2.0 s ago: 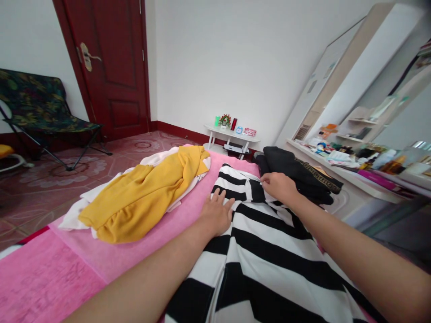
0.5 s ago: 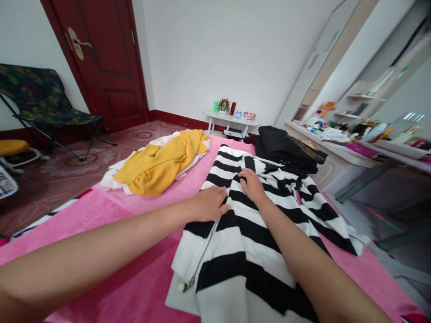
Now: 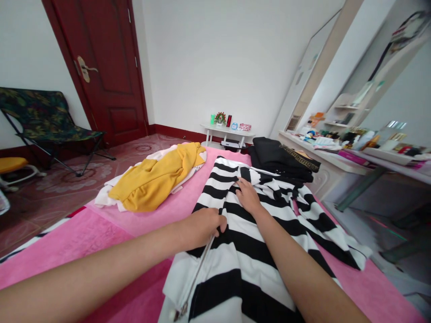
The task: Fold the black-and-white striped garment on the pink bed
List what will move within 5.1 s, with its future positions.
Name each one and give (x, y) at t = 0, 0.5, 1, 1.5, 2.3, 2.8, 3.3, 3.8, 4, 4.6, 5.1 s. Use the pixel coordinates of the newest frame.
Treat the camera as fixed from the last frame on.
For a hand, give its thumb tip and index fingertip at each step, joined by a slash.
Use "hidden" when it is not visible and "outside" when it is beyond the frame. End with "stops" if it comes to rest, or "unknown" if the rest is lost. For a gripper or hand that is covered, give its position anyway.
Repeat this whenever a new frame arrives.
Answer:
black-and-white striped garment: (246, 231) (251, 223) (249, 216) (253, 221) (254, 225) (256, 226) (255, 228) (251, 224) (253, 225) (246, 217) (248, 224)
left hand: (215, 232)/(223, 234) (236, 203)/(239, 207) (228, 186)/(228, 179) stops
right hand: (238, 190)/(235, 182) (241, 189)/(238, 184) (234, 183)/(233, 173) (277, 176)/(275, 174) (260, 189)/(259, 189) (264, 190)/(269, 187) (307, 195)/(307, 194) (274, 193)/(273, 190) (282, 173)/(286, 169) (216, 231)/(211, 212) (219, 284)/(221, 270)

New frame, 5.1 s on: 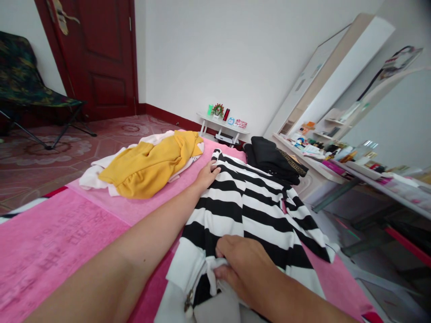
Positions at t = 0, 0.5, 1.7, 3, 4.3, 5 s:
black-and-white striped garment: (246, 220) (246, 212) (247, 211) (249, 233) (244, 235) (230, 213)
left hand: (220, 168)/(217, 161) (218, 165)/(217, 161) (232, 165)/(227, 160) (229, 188)/(231, 187) (233, 172)/(233, 172) (250, 191)/(251, 186)
right hand: (220, 274)/(221, 261) (208, 267)/(217, 255) (226, 191)/(227, 181) (312, 241)/(319, 239) (315, 290)/(299, 249) (251, 234)/(245, 236)

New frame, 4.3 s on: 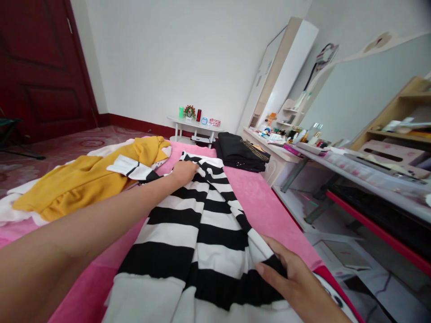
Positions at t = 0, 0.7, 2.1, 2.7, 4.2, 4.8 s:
black-and-white striped garment: (203, 229) (190, 211) (197, 201) (198, 200) (188, 217) (189, 212)
left hand: (195, 170)/(196, 170) (213, 184)/(214, 180) (213, 190)/(212, 184) (213, 190)/(212, 184) (175, 188)/(185, 178) (144, 123)/(139, 127)
right hand: (254, 262)/(247, 229) (203, 226)/(199, 230) (212, 161)/(207, 162) (215, 158)/(220, 157) (209, 181)/(207, 174) (210, 181)/(207, 175)

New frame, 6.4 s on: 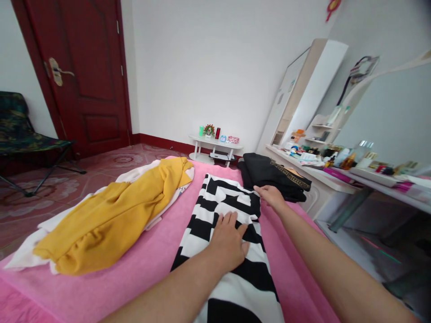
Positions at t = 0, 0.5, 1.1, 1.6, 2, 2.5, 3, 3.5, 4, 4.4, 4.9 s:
black-and-white striped garment: (226, 242) (222, 235) (224, 245) (226, 265) (224, 283) (229, 293) outside (226, 232) (226, 230) (239, 195) (231, 211)
left hand: (250, 243)/(248, 224) (250, 243)/(242, 216) (246, 235)/(232, 210) (246, 244)/(235, 217) (207, 301)/(230, 284) outside outside/(228, 290) (214, 193)/(206, 193) (213, 193)/(203, 187) (229, 170)/(216, 147) (200, 207)/(208, 213)
right hand: (256, 184)/(258, 190) (244, 180)/(244, 182) (232, 195)/(232, 189) (242, 219)/(242, 207) (272, 298)/(254, 266) outside outside/(270, 321) (252, 205)/(252, 209) (251, 204)/(257, 201) (270, 182)/(276, 173) (263, 220)/(255, 221)

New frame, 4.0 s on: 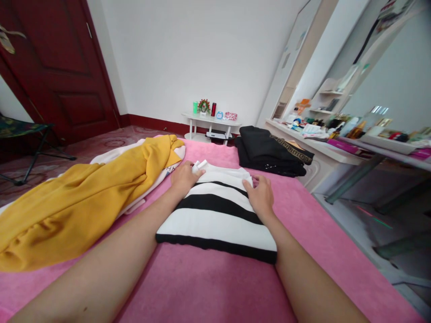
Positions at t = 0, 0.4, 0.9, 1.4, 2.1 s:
black-and-white striped garment: (219, 208) (229, 170) (222, 190) stops
left hand: (204, 171)/(194, 166) (215, 140)/(197, 111) (187, 187)/(196, 193) (226, 192)/(226, 175) (201, 187)/(215, 174)
right hand: (246, 180)/(253, 177) (268, 153)/(276, 142) (258, 197)/(249, 199) (230, 195)/(228, 176) (243, 196)/(232, 179)

